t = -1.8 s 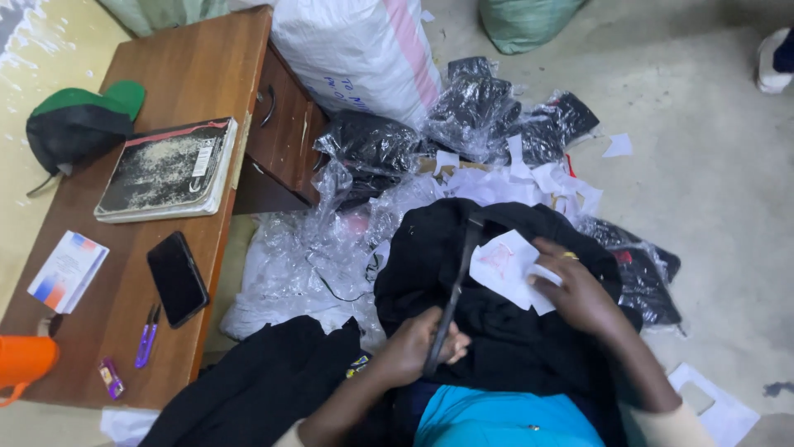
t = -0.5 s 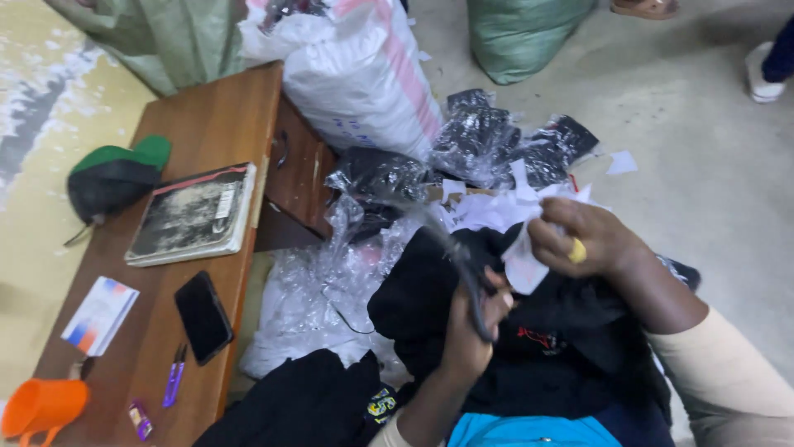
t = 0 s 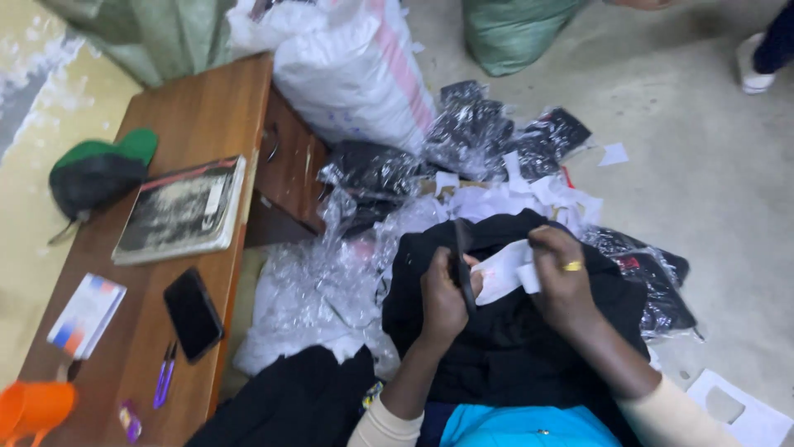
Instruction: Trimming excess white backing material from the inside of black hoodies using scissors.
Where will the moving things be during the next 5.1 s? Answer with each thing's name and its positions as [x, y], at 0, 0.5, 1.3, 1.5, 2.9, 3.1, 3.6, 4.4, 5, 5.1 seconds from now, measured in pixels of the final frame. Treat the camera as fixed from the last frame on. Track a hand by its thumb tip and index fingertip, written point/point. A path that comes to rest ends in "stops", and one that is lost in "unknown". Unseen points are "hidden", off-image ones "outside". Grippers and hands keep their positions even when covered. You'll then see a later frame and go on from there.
black-handled scissors: [464, 267] [547, 299] [449, 392] [444, 380] [459, 320] [467, 308] [424, 300] [398, 310] [388, 325] [429, 327]
black hoodie with red logo: [509, 310] [488, 277] [488, 287] [483, 289] [481, 286] [476, 294] [481, 281] [473, 284] [474, 316] [471, 313]
white backing piece: [506, 272] [518, 276] [526, 320] [521, 321] [495, 301] [507, 302] [488, 308] [471, 313] [493, 272] [481, 288]
left hand: [480, 276]/[469, 266] [514, 315]/[508, 303] [416, 440]/[410, 432] [420, 427]/[409, 418] [493, 365]/[491, 342] [508, 348]/[504, 329] [474, 335]/[463, 321] [445, 344]/[438, 329] [436, 347]/[433, 337] [460, 366]/[461, 361]
right hand: [533, 260]/[532, 254] [521, 303]/[504, 313] [519, 325]/[512, 321] [512, 328]/[509, 333] [512, 300]/[525, 300] [515, 282]/[504, 294] [501, 355]/[502, 296] [489, 326]/[472, 320] [495, 265]/[489, 276] [483, 284]/[485, 297]

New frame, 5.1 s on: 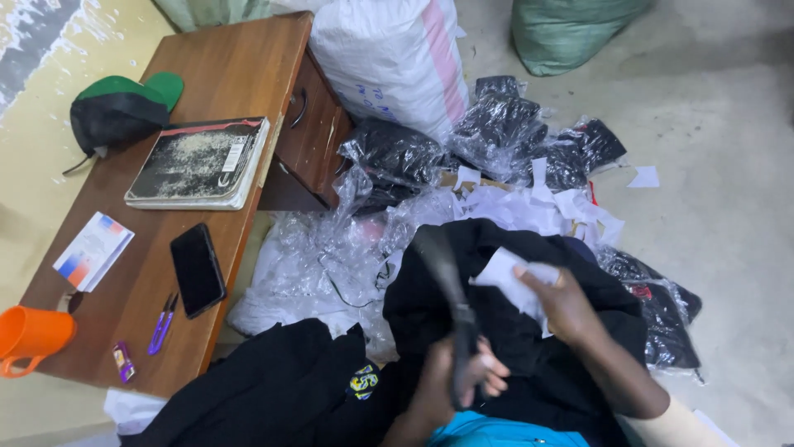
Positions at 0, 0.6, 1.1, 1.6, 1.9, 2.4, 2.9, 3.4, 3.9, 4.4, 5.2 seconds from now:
black-handled scissors: [460, 310] [453, 276] [478, 369] [483, 344] [482, 334] [466, 324] [434, 266] outside [130, 417] [268, 377] [545, 296]
black hoodie with red logo: [502, 304] [500, 296] [512, 299] [503, 296] [496, 288] [496, 293] [482, 281] [218, 374] [240, 406] [280, 362] [280, 362]
black hoodie with red logo: hidden hidden hidden hidden hidden hidden hidden [498, 301] [498, 301] [498, 301] [513, 289]
white backing piece: [517, 281] [528, 303] [509, 285] [488, 299] [488, 301] [474, 300] [524, 302] [561, 229] [560, 245] [543, 206] hidden
left hand: [488, 356]/[487, 350] [480, 313]/[472, 306] [470, 428]/[460, 425] [499, 390]/[492, 392] [499, 378]/[488, 382] [487, 370]/[494, 381] [459, 296]/[449, 292] outside [153, 413]/[135, 427] [275, 336]/[271, 330] [579, 339]/[556, 321]
right hand: [521, 277]/[520, 291] [537, 284]/[519, 289] [522, 268]/[507, 273] [499, 297]/[493, 310] [499, 306]/[491, 315] [483, 324]/[477, 311] [535, 300]/[538, 296] [551, 189]/[534, 182] [567, 241]/[563, 230] [552, 185]/[552, 196] [583, 326]/[572, 313]

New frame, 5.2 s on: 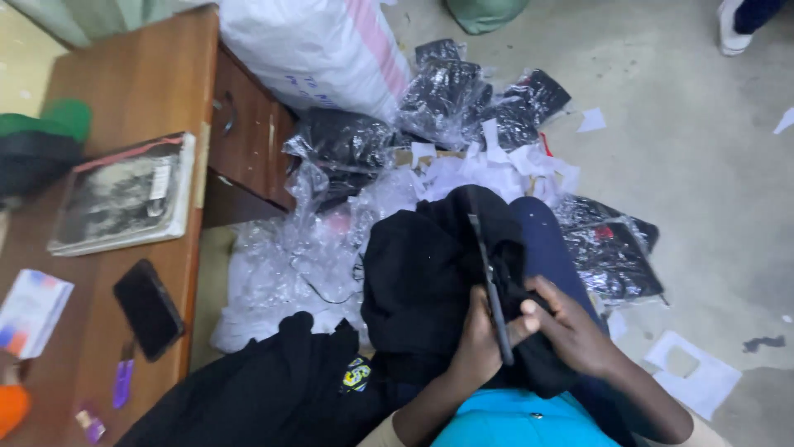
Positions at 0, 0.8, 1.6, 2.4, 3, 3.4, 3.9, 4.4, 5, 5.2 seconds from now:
black-handled scissors: [489, 283] [432, 292] [463, 280] [448, 256] [435, 246] [474, 229] [437, 229] [478, 363] stops
black hoodie with red logo: [453, 286] [443, 308] [437, 303] [452, 279] [458, 294] [456, 290] [464, 290] [455, 283] [450, 289] [460, 285]
white backing piece: hidden [493, 358] [456, 256] [523, 293] [504, 263] [523, 257] [529, 257] [532, 253] [544, 258] [554, 257]
left hand: [526, 321]/[504, 305] [466, 363]/[480, 329] [491, 300]/[471, 282] [476, 277]/[456, 263] [472, 267]/[446, 255] [492, 276]/[479, 265] [469, 252]/[458, 244] [457, 408]/[446, 397] [458, 414]/[444, 403] [455, 418]/[442, 406]
right hand: [532, 303]/[521, 290] [483, 307]/[481, 289] [491, 258]/[478, 248] [549, 271]/[535, 270] [527, 243]/[523, 233] [498, 295]/[507, 282] [519, 270]/[511, 273] [543, 244]/[529, 239] [560, 259]/[544, 254] [570, 255]/[558, 263]

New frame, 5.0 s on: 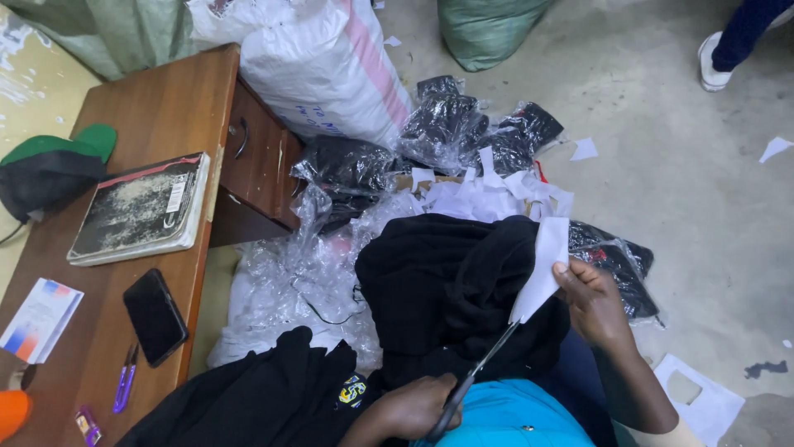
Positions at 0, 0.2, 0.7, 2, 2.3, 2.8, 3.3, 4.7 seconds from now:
black-handled scissors: [474, 372] [475, 374] [485, 346] [430, 350] [435, 356] [454, 340] [465, 335] [461, 290]
white backing piece: [543, 269] [552, 268] [533, 277] [555, 269] [513, 280] [509, 295] [504, 309] [532, 268]
left hand: [457, 419]/[443, 410] [454, 424]/[441, 413] [476, 397]/[462, 391] [395, 384]/[391, 375] [420, 406]/[404, 397] [432, 391]/[416, 382] [432, 375]/[426, 370] [451, 326]/[444, 325]
right hand: [558, 270]/[543, 266] [568, 267]/[557, 274] [542, 289]/[527, 277] [554, 268]/[544, 263] [517, 276]/[502, 267] [506, 304]/[499, 304] [503, 324]/[492, 309] [536, 256]/[521, 260]

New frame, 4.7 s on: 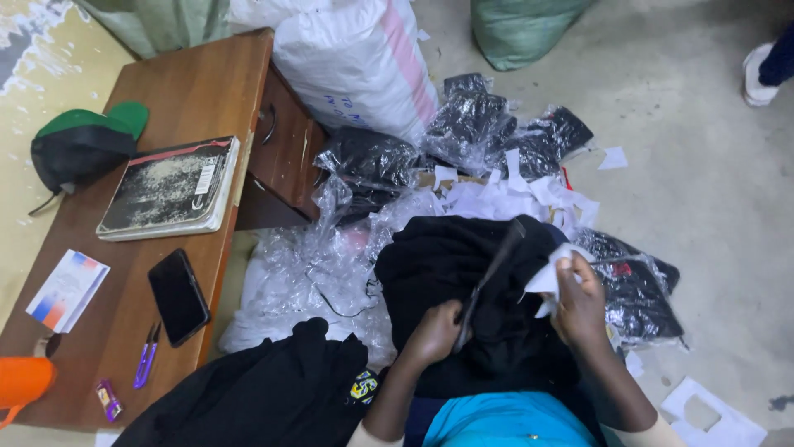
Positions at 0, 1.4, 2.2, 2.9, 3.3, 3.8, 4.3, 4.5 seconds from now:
black-handled scissors: [479, 291] [488, 335] [494, 334] [471, 285] [467, 283] [521, 274] [511, 273] [495, 313]
black hoodie with red logo: [471, 286] [470, 282] [472, 284] [489, 284] [482, 285] [498, 269] [491, 270] [468, 275]
white backing piece: [556, 273] [545, 296] [550, 292] [561, 288] [555, 310] [530, 328] [534, 322] [520, 321]
left hand: [467, 325]/[459, 324] [466, 379]/[452, 371] [465, 371]/[456, 363] [506, 329]/[494, 322] [507, 325]/[498, 301] [515, 302]/[518, 296] [508, 322]/[507, 314] [504, 366]/[513, 363]
right hand: [561, 262]/[545, 264] [554, 290]/[557, 283] [549, 307]/[546, 296] [565, 280]/[575, 271] [579, 322]/[577, 333] [514, 360]/[511, 352] [556, 326]/[541, 311] [540, 319]/[538, 313]

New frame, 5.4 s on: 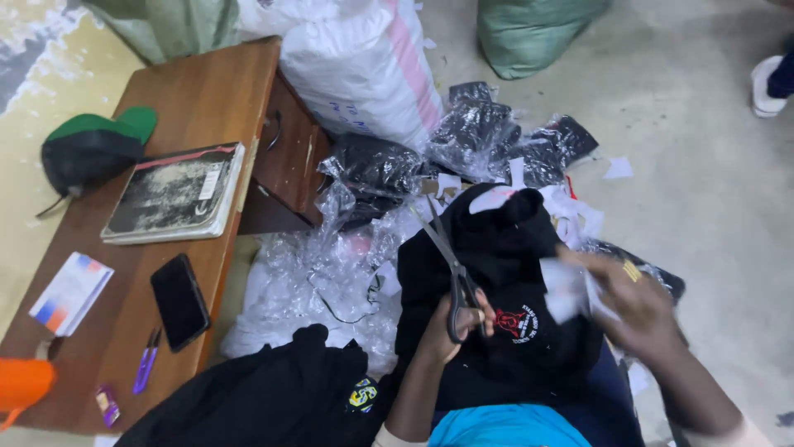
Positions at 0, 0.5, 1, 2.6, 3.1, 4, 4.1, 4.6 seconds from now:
black-handled scissors: [455, 268] [461, 288] [495, 335] [425, 295] [393, 302] [349, 329] [414, 309] [438, 310]
black hoodie with red logo: [484, 242] [467, 241] [455, 263] [479, 297] [449, 276] [261, 393] stops
black hoodie with red logo: [502, 348] [502, 348] [502, 348] [502, 348] [502, 348] [502, 348] [502, 348] [487, 336]
white backing piece: [571, 291] [492, 216] [524, 257] hidden hidden [500, 213] [511, 190] hidden
left hand: [476, 315]/[483, 304] [471, 336]/[479, 329] [496, 394]/[490, 381] [454, 325]/[442, 313] [417, 305]/[393, 287] [376, 367]/[381, 357] [443, 351]/[449, 350] [460, 355]/[459, 352]
right hand: [581, 297]/[572, 268] [512, 249]/[486, 210] [539, 227]/[526, 225] [483, 317]/[476, 295] unknown

